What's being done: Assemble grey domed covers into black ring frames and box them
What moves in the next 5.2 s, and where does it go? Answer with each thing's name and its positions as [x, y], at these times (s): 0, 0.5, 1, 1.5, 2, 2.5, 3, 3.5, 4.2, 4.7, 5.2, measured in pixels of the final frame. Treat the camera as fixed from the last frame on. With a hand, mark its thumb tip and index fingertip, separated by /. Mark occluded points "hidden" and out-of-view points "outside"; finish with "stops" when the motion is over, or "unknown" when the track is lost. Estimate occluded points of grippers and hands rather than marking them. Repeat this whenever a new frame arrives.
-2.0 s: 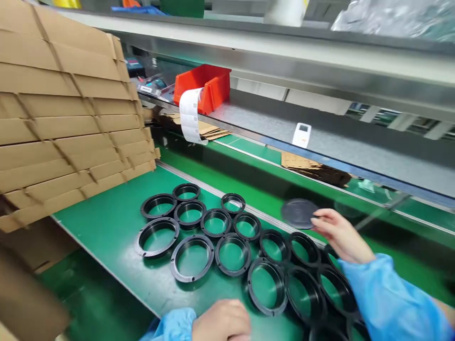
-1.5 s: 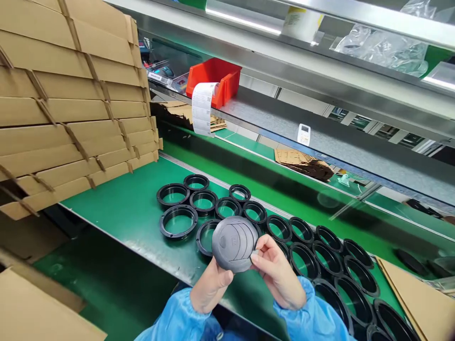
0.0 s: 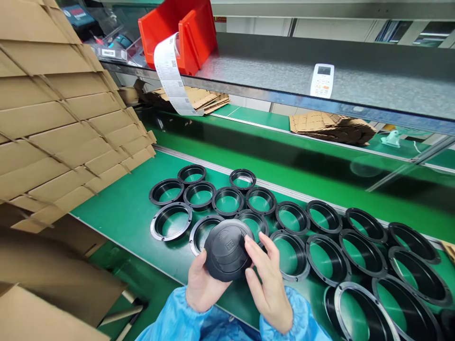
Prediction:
grey domed cover: [228, 250] [231, 245] [252, 238] [249, 238] [249, 239] [249, 239] [250, 241] [245, 243] [245, 245] stops
left hand: [205, 250]/[223, 237] [208, 244]/[226, 234] [237, 247]/[232, 226] [234, 250]/[230, 232] [233, 246]/[227, 228] [236, 255]/[228, 234] [236, 259]/[229, 240] [233, 252]/[225, 234] [235, 256]/[227, 239] [234, 258]/[227, 241] [230, 260]/[224, 243]
right hand: [250, 268]/[246, 245] [240, 282]/[233, 263] unknown

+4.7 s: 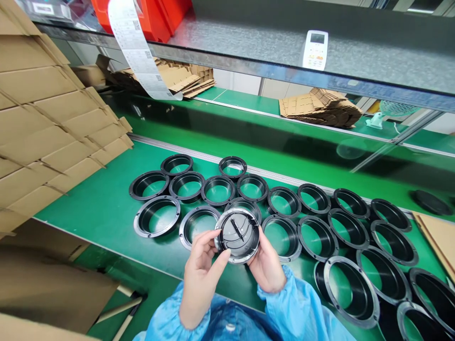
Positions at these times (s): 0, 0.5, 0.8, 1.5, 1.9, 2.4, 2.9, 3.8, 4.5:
left hand: [226, 248]/[218, 233] [222, 250]/[215, 235] [220, 251]/[213, 236] [219, 252]/[214, 237] [216, 250]/[210, 235] [217, 252]/[210, 236] [217, 253]/[213, 239] [212, 249]/[210, 234] [214, 248]/[211, 233]
right hand: [258, 226]/[243, 221] [257, 227]/[242, 221] [257, 228]/[243, 221] [256, 226]/[240, 222] [256, 227]/[240, 222] [257, 227]/[241, 221] [256, 227]/[241, 221] [252, 243]/[240, 230] [255, 236]/[243, 227]

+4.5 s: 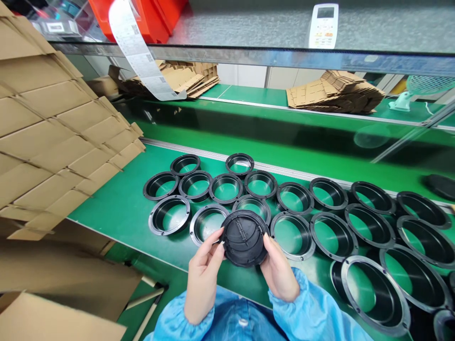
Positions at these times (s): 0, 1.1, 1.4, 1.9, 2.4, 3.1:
grey domed cover: [245, 238] [242, 238] [241, 239] [241, 240] [239, 249] [164, 233]
black ring frame: [169, 215] [169, 215] [169, 215] [169, 215] [169, 215] [169, 239]
left hand: [222, 246]/[220, 231] [220, 249]/[216, 235] [219, 249]/[217, 235] [220, 255]/[220, 242] [206, 261]/[205, 245] [156, 267]/[141, 256]
right hand: [264, 235]/[251, 225] [264, 232]/[249, 225] [263, 231]/[249, 224] [263, 230]/[248, 224] [262, 243]/[240, 239] [172, 249]/[157, 231]

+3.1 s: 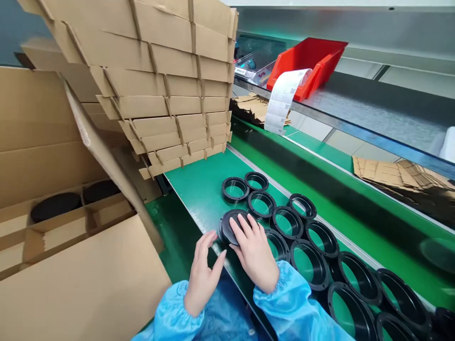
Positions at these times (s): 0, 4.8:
left hand: [221, 252]/[216, 235] [297, 249]/[284, 228]
right hand: [236, 244]/[231, 221] [388, 244]/[380, 241]

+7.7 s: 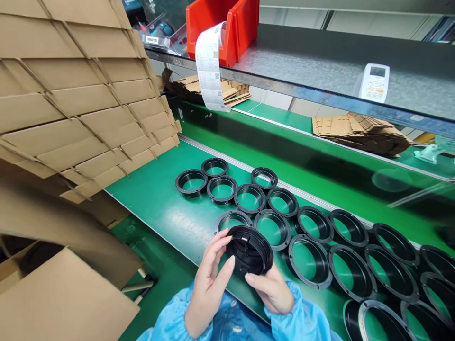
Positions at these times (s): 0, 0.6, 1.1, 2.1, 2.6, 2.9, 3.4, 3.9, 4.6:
grey domed cover: [249, 252] [225, 260] [222, 256] [229, 261] [240, 245] [239, 246] [236, 249] [235, 261] [237, 258]
left hand: [229, 258]/[229, 243] [210, 248]/[224, 241] [206, 239]/[224, 234] [210, 246]/[230, 241] [223, 254]/[222, 234] [224, 261]/[222, 239] [221, 262]/[218, 241] [214, 258]/[212, 241] [216, 260]/[214, 243]
right hand: [248, 278]/[247, 243] [230, 291]/[236, 254] [242, 281]/[244, 253] [231, 294]/[237, 259] [257, 252]/[241, 246] [258, 250]/[242, 244] [256, 250]/[242, 244] [256, 246]/[241, 244] [259, 245]/[243, 242]

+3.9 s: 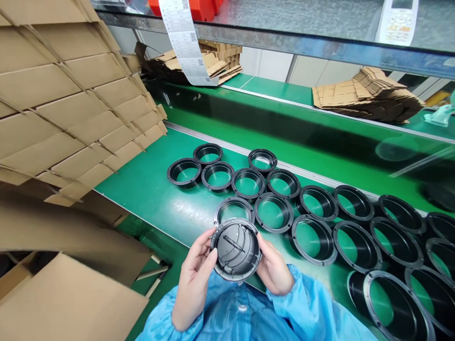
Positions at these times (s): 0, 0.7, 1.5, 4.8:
grey domed cover: [236, 249] [238, 246] [253, 213] hidden
left hand: [213, 249]/[211, 231] [216, 251]/[213, 233] [221, 223]/[214, 212] unknown
right hand: [257, 233]/[240, 232] [259, 232]/[243, 229] [264, 226]/[256, 205] unknown

